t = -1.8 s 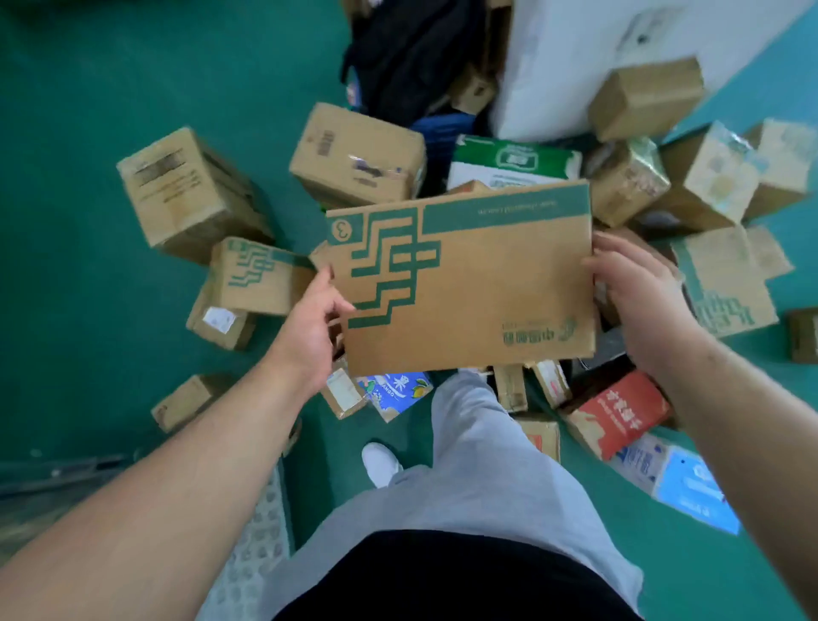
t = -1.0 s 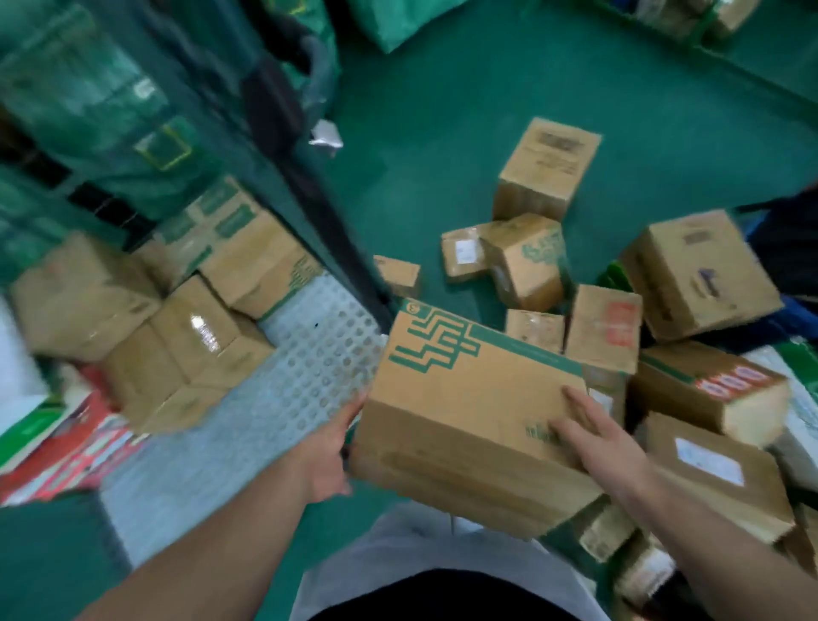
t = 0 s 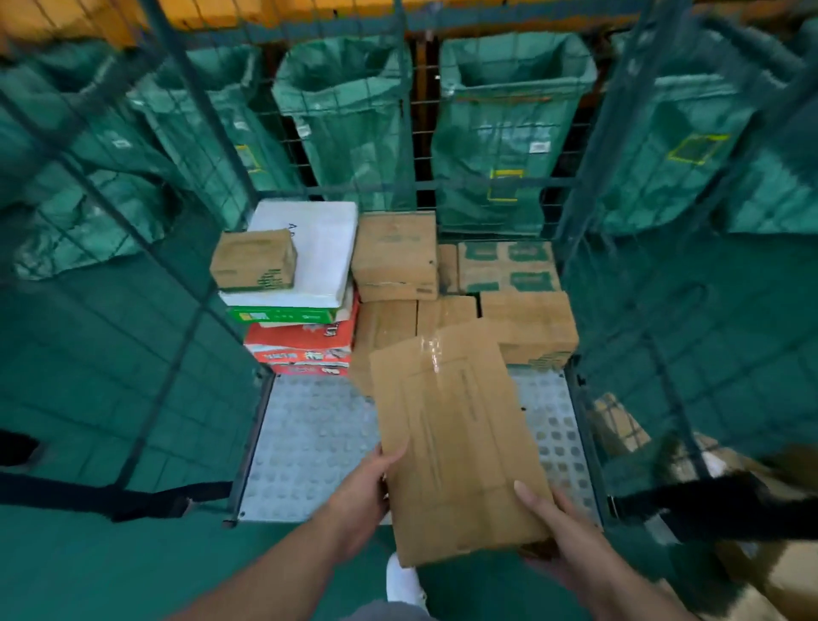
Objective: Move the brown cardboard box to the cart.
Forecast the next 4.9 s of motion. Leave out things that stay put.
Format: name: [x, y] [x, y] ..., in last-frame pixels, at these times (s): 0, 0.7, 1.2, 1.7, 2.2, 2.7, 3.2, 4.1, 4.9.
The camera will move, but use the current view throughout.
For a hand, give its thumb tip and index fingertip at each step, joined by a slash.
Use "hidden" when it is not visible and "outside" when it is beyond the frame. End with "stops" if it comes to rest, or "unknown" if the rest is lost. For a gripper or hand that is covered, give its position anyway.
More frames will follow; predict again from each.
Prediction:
brown cardboard box with green pattern: [458, 438] [403, 374] [387, 345] [380, 320] stops
left hand: [409, 450]/[412, 443] [366, 367]/[364, 376] [345, 345]/[346, 342] [353, 338]/[357, 333] [331, 369]/[334, 378] [409, 381]/[406, 390] outside outside outside
right hand: [512, 486]/[524, 475] [439, 354]/[446, 386] [411, 337]/[414, 346] [400, 345]/[405, 338] [397, 406]/[399, 425] [474, 509]/[464, 526] outside outside outside

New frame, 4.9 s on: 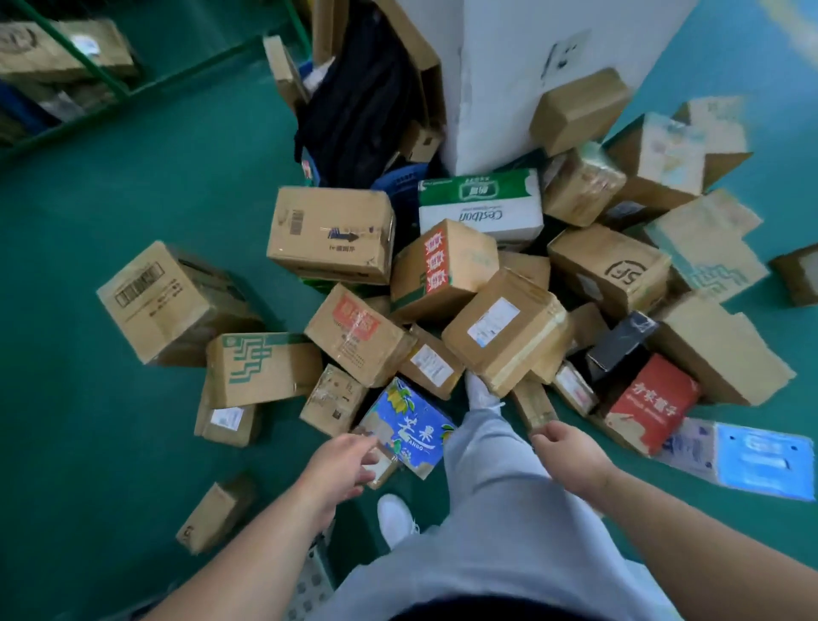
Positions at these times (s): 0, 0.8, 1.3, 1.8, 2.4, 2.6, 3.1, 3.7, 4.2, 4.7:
brown cardboard box with red sticker: [444, 269] [449, 263] [426, 271] [420, 294] outside outside outside outside outside outside
left hand: [374, 437]/[378, 445] [449, 268]/[431, 278] [398, 276]/[395, 282] [445, 376]/[421, 328] outside outside outside outside outside outside
right hand: [538, 438]/[527, 443] [479, 260]/[484, 264] [462, 280]/[457, 270] [504, 288]/[499, 299] outside outside outside outside outside outside

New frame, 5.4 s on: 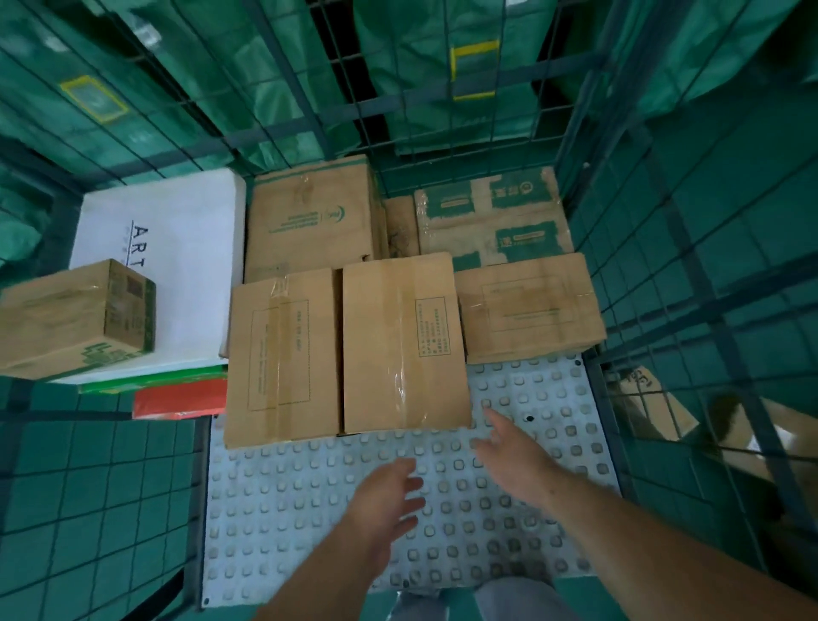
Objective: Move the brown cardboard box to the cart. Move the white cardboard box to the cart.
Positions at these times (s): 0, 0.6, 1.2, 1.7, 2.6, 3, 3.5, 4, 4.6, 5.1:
left hand: [409, 463]/[416, 469] outside outside unknown
right hand: [478, 441]/[484, 404] outside unknown

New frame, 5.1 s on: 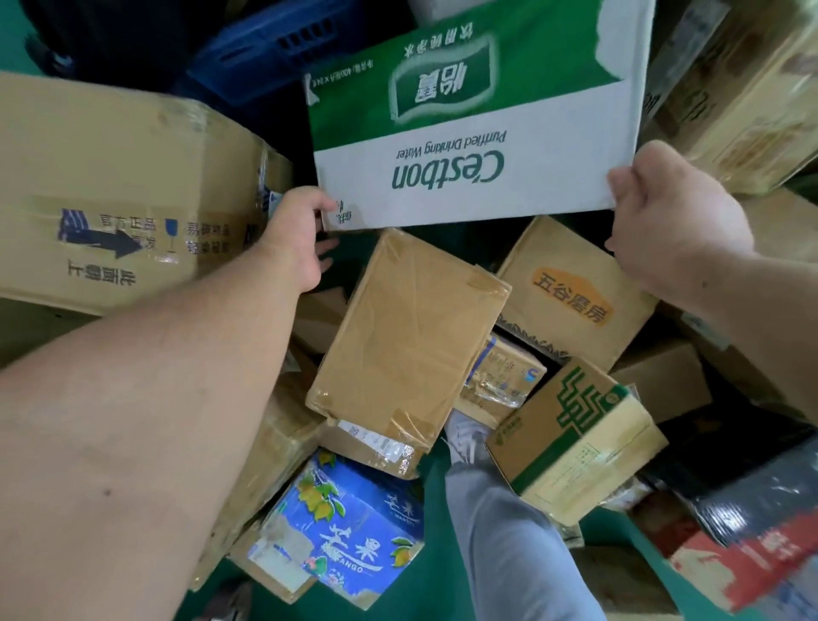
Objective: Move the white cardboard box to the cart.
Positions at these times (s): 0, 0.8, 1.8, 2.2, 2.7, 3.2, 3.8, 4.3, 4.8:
white and green Cestbon box: [476, 118] hidden hidden hidden hidden hidden outside outside outside

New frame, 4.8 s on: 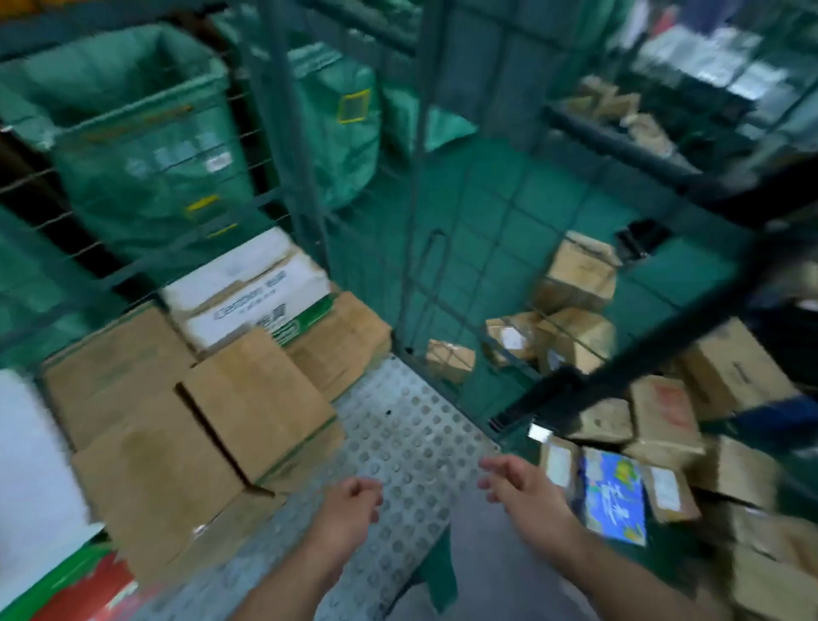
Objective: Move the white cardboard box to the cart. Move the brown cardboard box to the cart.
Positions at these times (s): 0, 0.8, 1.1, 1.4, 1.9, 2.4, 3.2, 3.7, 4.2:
brown cardboard box with green pattern and shipping label: [575, 339] [575, 339] [575, 339] [575, 339] [575, 339] [575, 339] [589, 347] [572, 346] [716, 353]
left hand: [373, 479]/[381, 492] outside outside [790, 482]/[783, 491] [764, 392]/[757, 398] [738, 325]/[721, 330] [599, 341]/[569, 326] [557, 318]/[547, 319] [691, 317]/[673, 318]
right hand: [493, 482]/[479, 473] outside outside outside outside outside [621, 364]/[623, 370] unknown

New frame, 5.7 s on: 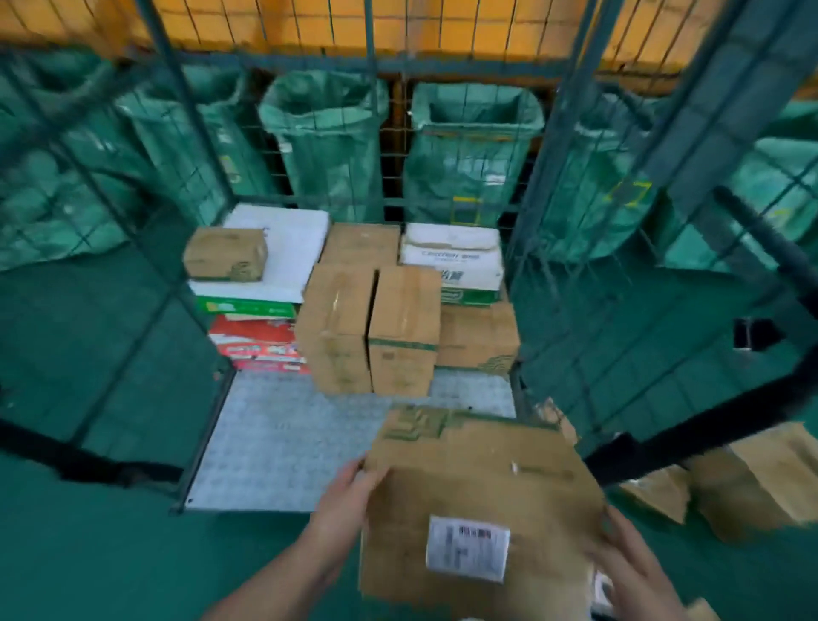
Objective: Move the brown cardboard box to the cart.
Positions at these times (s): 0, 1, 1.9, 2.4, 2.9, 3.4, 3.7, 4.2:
brown cardboard box with green pattern and shipping label: [479, 515] [472, 406] [478, 367] [484, 371] [491, 378] [491, 378] [491, 378] hidden
left hand: [385, 463]/[389, 462] [426, 374]/[426, 372] [450, 372]/[449, 377] [448, 373]/[439, 389] [447, 376]/[445, 384] [476, 445]/[469, 452] [539, 588]/[530, 590] outside
right hand: [562, 523]/[574, 506] [525, 408]/[523, 416] [511, 368]/[519, 368] [498, 390]/[499, 390] [495, 392]/[490, 400] [523, 570]/[519, 559] outside outside

